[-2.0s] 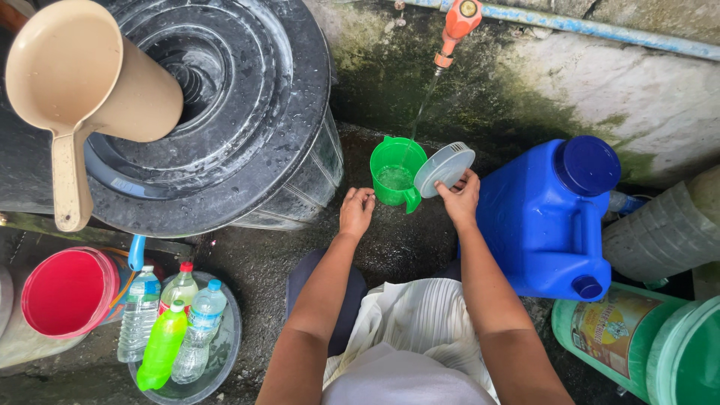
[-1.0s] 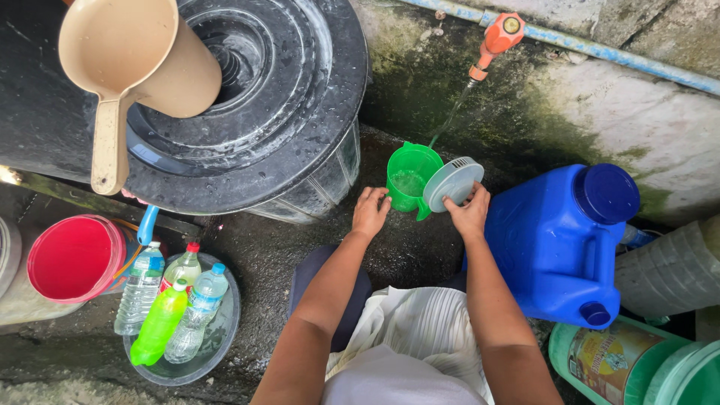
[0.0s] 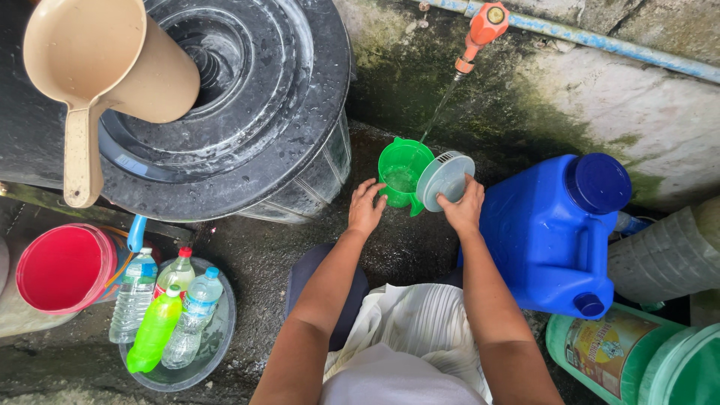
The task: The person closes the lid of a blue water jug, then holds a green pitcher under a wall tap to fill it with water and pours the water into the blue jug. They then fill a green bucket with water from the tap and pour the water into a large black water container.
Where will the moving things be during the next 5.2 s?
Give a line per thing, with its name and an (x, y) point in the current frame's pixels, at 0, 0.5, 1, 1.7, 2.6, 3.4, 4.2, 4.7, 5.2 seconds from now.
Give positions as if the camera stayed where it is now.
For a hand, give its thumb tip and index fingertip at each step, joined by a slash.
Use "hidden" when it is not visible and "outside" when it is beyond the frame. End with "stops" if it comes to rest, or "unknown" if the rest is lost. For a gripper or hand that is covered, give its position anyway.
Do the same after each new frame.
round translucent grey pitcher lid: (446, 180) (445, 179) (445, 180) (437, 185) (456, 184) stops
left hand: (388, 194)/(386, 181) (391, 194)/(381, 195) (391, 191)/(380, 179) (394, 191)/(379, 166) (396, 192)/(380, 165) (396, 193)/(382, 166) (401, 195)/(387, 168) unknown

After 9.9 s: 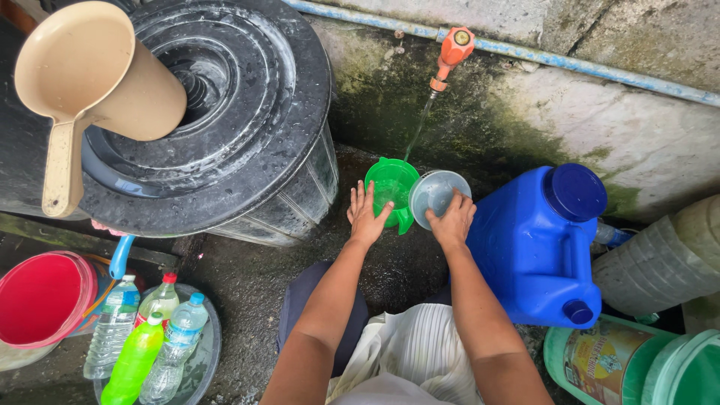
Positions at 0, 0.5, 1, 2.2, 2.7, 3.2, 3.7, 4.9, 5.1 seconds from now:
round translucent grey pitcher lid: (440, 199) (439, 199) (425, 208) (421, 206) (433, 204) stops
right hand: (426, 209)/(456, 183) (425, 209)/(455, 182) (415, 221)/(436, 189) (415, 224)/(437, 191) (423, 220)/(449, 186) stops

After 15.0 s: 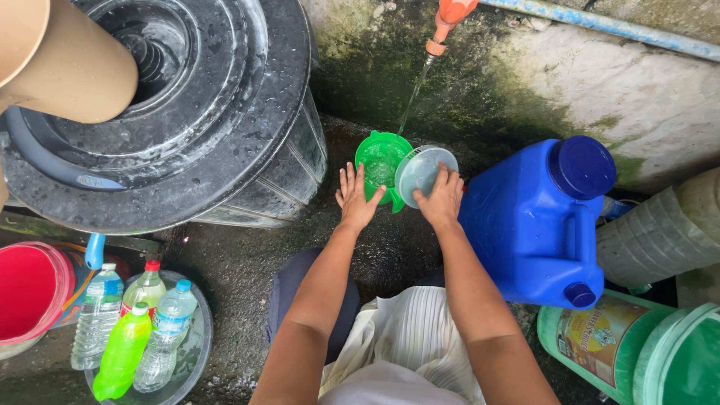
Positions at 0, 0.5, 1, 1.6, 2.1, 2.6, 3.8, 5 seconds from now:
round translucent grey pitcher lid: (426, 175) (427, 179) (432, 182) (431, 181) (431, 181) (432, 180) (437, 178) (443, 183)
left hand: (387, 186)/(360, 159) (391, 188)/(363, 161) (395, 186)/(356, 157) (397, 186)/(349, 155) (396, 188)/(345, 159) (394, 188)/(346, 159) (395, 187)/(346, 158) (391, 162)/(365, 146)
right hand: (415, 192)/(443, 159) (415, 194)/(443, 162) (420, 196)/(448, 165) (419, 194)/(448, 164) (419, 192)/(448, 163) (420, 190)/(448, 161) (423, 188)/(453, 158) (424, 190)/(462, 158)

